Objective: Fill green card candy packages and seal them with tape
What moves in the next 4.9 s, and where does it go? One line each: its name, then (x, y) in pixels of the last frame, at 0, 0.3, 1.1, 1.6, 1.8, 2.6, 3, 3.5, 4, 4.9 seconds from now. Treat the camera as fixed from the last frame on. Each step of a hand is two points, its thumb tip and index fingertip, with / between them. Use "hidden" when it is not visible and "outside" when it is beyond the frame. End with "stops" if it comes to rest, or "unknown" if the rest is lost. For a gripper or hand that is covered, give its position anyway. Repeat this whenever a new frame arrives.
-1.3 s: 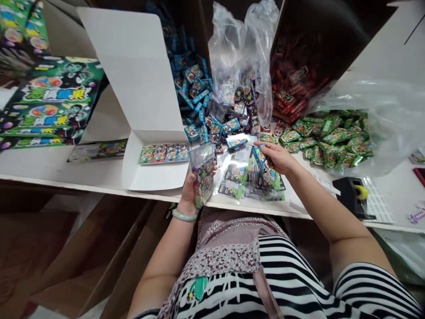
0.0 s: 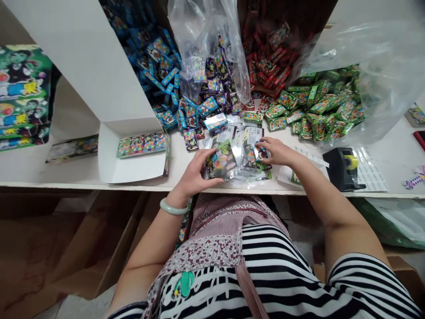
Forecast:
green card candy package: (220, 161) (227, 164) (227, 164) (237, 179) (238, 182) stops
blue candy packet: (261, 153) (261, 158) (242, 156) (236, 152) (235, 158) (237, 160) (240, 161) stops
left hand: (222, 181)/(216, 150) (226, 184)/(222, 152) (230, 184)/(223, 152) (228, 170)/(220, 152) (229, 172)/(220, 152) (226, 161)/(229, 161) (235, 161)/(232, 160) (237, 160)/(235, 162) (236, 161)/(232, 164) (233, 170)/(235, 158)
right hand: (264, 161)/(255, 144) (264, 171)/(254, 146) (243, 176)/(240, 151) (246, 161)/(251, 144) (248, 163)/(254, 151) (247, 158)/(247, 156) (245, 159)/(249, 158) (243, 161)/(249, 161) (242, 162)/(248, 163) (248, 166)/(247, 164)

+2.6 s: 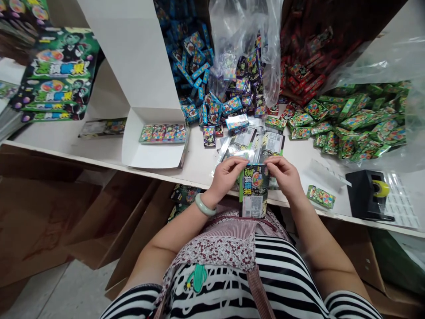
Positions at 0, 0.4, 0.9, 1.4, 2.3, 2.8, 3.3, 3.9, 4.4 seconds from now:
small piece of clear tape: hidden hidden hidden hidden hidden hidden hidden (292, 171) (247, 165)
left hand: (245, 165)/(247, 166) (255, 167)/(251, 166) (257, 167)/(253, 169) (255, 168)/(251, 170) (250, 176)/(254, 164) (241, 166)/(241, 163) (244, 167)/(242, 163) (249, 169)/(246, 167) (247, 168)/(244, 168)
right hand: (267, 165)/(266, 164) (265, 167)/(268, 166) (263, 169)/(269, 169) (262, 169)/(267, 171) (266, 174)/(265, 172) (351, 168)/(344, 165) (335, 176)/(331, 176) (299, 168)/(297, 169) (250, 164)/(251, 167)

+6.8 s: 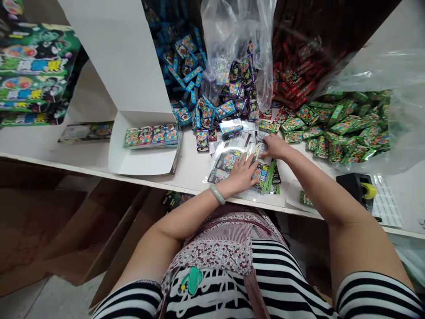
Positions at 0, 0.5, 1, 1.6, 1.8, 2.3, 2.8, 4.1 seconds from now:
green card candy package: (263, 167) (270, 152) (240, 154) (244, 191) (247, 197) (247, 209) (242, 210) (245, 201)
left hand: (258, 181)/(259, 161) (248, 154)/(252, 150) (231, 154)/(232, 145) (237, 176)/(227, 153) (240, 184)/(232, 157) (234, 176)/(236, 178) (240, 181)/(237, 179) (234, 175)/(232, 172)
right hand: (259, 156)/(263, 141) (268, 146)/(270, 146) (267, 150)/(264, 127) (248, 195)/(254, 196) (252, 196)/(256, 185) (261, 185)/(257, 180) (253, 183)/(259, 183) (336, 184)/(334, 178)

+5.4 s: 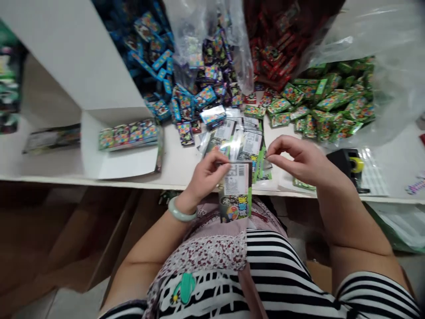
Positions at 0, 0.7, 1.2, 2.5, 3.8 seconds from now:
green card candy package: (236, 191) (227, 192) (226, 187) (233, 153) (227, 159)
green candy packet: hidden hidden hidden (278, 137) (249, 154)
small piece of clear tape: (266, 163) (225, 161) hidden hidden hidden
left hand: (229, 165)/(227, 165) (228, 166)/(221, 164) (215, 159)/(216, 155) (225, 171)/(222, 143) (222, 177)/(220, 145)
right hand: (269, 156)/(271, 157) (226, 160)/(228, 159) (247, 150)/(244, 149) (275, 144)/(281, 128) (248, 170)/(236, 142)

